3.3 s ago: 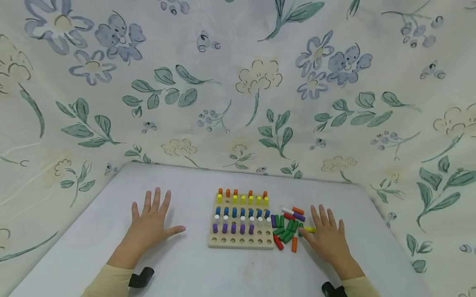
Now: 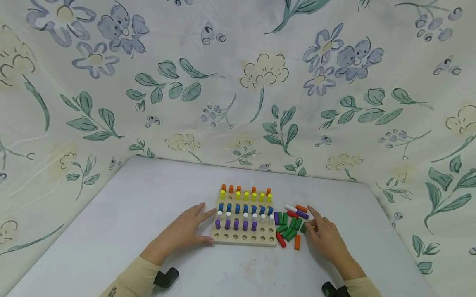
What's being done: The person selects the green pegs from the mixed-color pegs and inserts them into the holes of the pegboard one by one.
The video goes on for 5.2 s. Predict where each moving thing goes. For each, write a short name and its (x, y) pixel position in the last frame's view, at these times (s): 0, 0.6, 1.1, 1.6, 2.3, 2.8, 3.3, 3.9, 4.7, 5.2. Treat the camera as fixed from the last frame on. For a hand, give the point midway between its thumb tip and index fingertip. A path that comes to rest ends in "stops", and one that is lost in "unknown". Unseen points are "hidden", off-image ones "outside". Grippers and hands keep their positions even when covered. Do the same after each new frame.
green cylindrical peg: (303, 228) (304, 226) (305, 224) (302, 224) (295, 226) (289, 227) (283, 228) (276, 228) (265, 229) (260, 230)
right hand: (294, 215) (290, 221) (291, 224) (289, 223) (281, 225) (274, 226) (268, 227) (261, 228) (251, 229) (246, 230)

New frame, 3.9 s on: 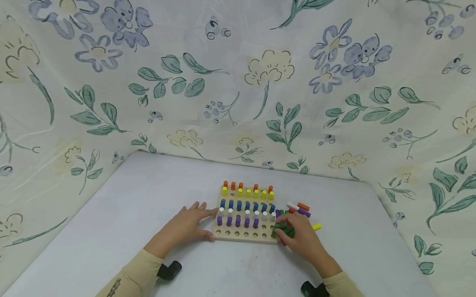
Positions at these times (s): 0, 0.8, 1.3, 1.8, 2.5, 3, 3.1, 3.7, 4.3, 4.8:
green cylindrical peg: (278, 226) (267, 227) (262, 228) (256, 228) (248, 229) (243, 229) (242, 229) (234, 229) (227, 228) (222, 227)
right hand: (263, 225) (254, 227) (248, 227) (241, 228) (234, 228) (229, 228) (228, 228) (220, 228) (213, 226) (208, 226)

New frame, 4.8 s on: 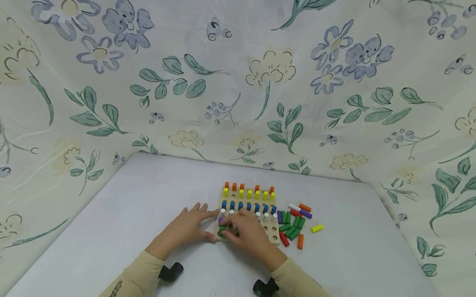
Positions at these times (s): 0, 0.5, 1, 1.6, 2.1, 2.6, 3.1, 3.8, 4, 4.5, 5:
right hand: (210, 227) (208, 228) (207, 228) (211, 228) (216, 228) (221, 229) (227, 229) (233, 229) (234, 230) (237, 230) (242, 229)

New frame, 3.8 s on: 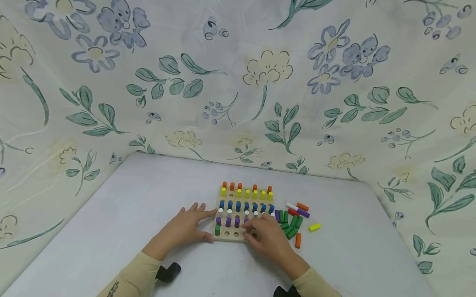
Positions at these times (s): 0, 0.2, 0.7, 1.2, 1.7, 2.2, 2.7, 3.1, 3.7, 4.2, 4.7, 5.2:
right hand: (231, 229) (232, 230) (235, 230) (240, 229) (245, 229) (250, 230) (256, 230) (261, 231) (270, 231) (275, 229) (277, 229) (277, 225)

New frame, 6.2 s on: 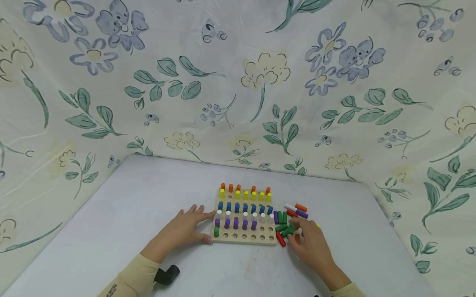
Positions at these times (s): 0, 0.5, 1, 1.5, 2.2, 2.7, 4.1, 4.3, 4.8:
green cylindrical peg: (291, 230) (292, 231) (290, 229) (285, 230) (276, 229) (270, 229) (257, 229) (255, 229) (251, 230)
right hand: (275, 227) (276, 230) (274, 229) (270, 229) (260, 227) (254, 228) (241, 229) (239, 229) (236, 229)

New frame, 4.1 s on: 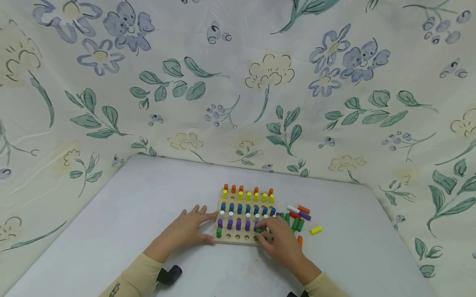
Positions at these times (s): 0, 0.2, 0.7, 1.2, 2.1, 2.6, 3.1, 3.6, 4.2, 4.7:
green cylindrical peg: (260, 230) (258, 230) (254, 231) (250, 231) (241, 231) (236, 232) (231, 232) stops
right hand: (244, 229) (242, 230) (238, 230) (234, 230) (226, 230) (221, 230) (217, 230) (215, 232) (216, 230) (220, 231)

